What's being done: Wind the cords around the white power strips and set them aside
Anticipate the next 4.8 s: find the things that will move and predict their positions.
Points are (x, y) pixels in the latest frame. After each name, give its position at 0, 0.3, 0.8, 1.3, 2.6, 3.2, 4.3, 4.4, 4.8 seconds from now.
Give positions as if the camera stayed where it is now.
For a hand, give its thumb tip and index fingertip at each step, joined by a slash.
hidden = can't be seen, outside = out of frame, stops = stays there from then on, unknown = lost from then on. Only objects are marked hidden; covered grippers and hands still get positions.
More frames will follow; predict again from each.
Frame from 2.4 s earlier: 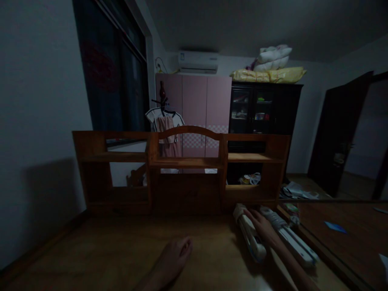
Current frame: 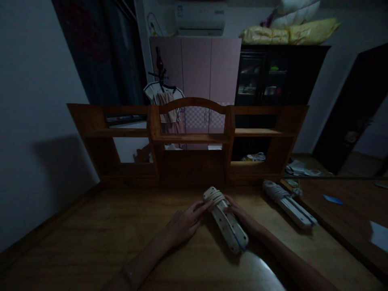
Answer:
cream-white power strip with blue trim: (226, 220) (222, 217) (219, 217) stops
right hand: (228, 209)/(220, 194) (226, 205)/(225, 188) (224, 207)/(221, 194) (232, 199)/(232, 200) (233, 201)/(233, 201) (234, 199)/(236, 201) (231, 200)/(229, 198) (229, 202)/(228, 197) (227, 208)/(227, 204)

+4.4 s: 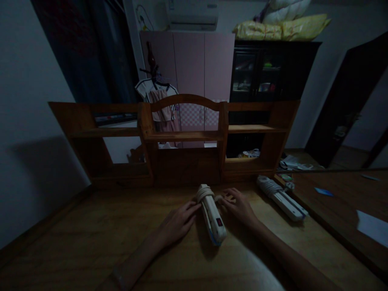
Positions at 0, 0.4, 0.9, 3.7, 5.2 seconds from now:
cream-white power strip with blue trim: (211, 215) (211, 216) (204, 221) hidden hidden
white power strip with grey cord: (281, 199) (281, 199) (281, 199) (259, 197) hidden
left hand: (195, 216)/(203, 205) (195, 217)/(203, 206) (195, 211)/(198, 213) (160, 227)/(159, 219) unknown
right hand: (223, 199)/(223, 193) (222, 204)/(222, 200) (223, 201)/(220, 199) (253, 193)/(259, 191) (213, 233)/(207, 236)

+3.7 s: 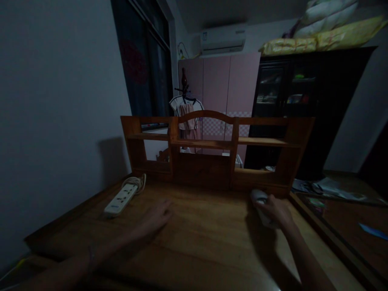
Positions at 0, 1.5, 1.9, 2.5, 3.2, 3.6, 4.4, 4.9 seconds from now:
white power strip with grey cord: (264, 208) hidden hidden (152, 188) stops
right hand: (259, 203)/(266, 204) (211, 222)/(206, 224) (211, 223)/(206, 225) (210, 226)/(204, 229) (210, 227)/(204, 230) (208, 221)/(210, 221) (214, 205)/(211, 205) (214, 212)/(213, 204)

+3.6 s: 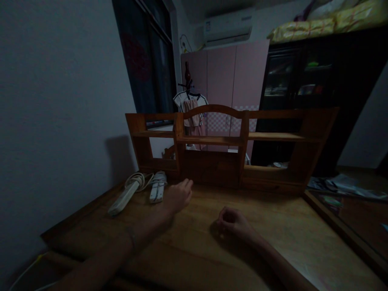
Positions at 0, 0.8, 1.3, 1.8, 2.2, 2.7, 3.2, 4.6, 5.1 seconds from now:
left hand: (190, 190)/(190, 188) (210, 208)/(213, 209) (212, 211)/(217, 211) (211, 211)/(216, 212) (212, 210)/(216, 211) (210, 210)/(215, 212) (211, 214)/(213, 215) (163, 178)/(156, 186) unknown
right hand: (219, 221)/(220, 222) (224, 204)/(221, 205) (224, 212)/(223, 203) (222, 213)/(221, 206) (222, 212)/(221, 206) (221, 215)/(220, 207) (217, 212)/(217, 210) (232, 210)/(226, 209) (233, 210)/(227, 208)

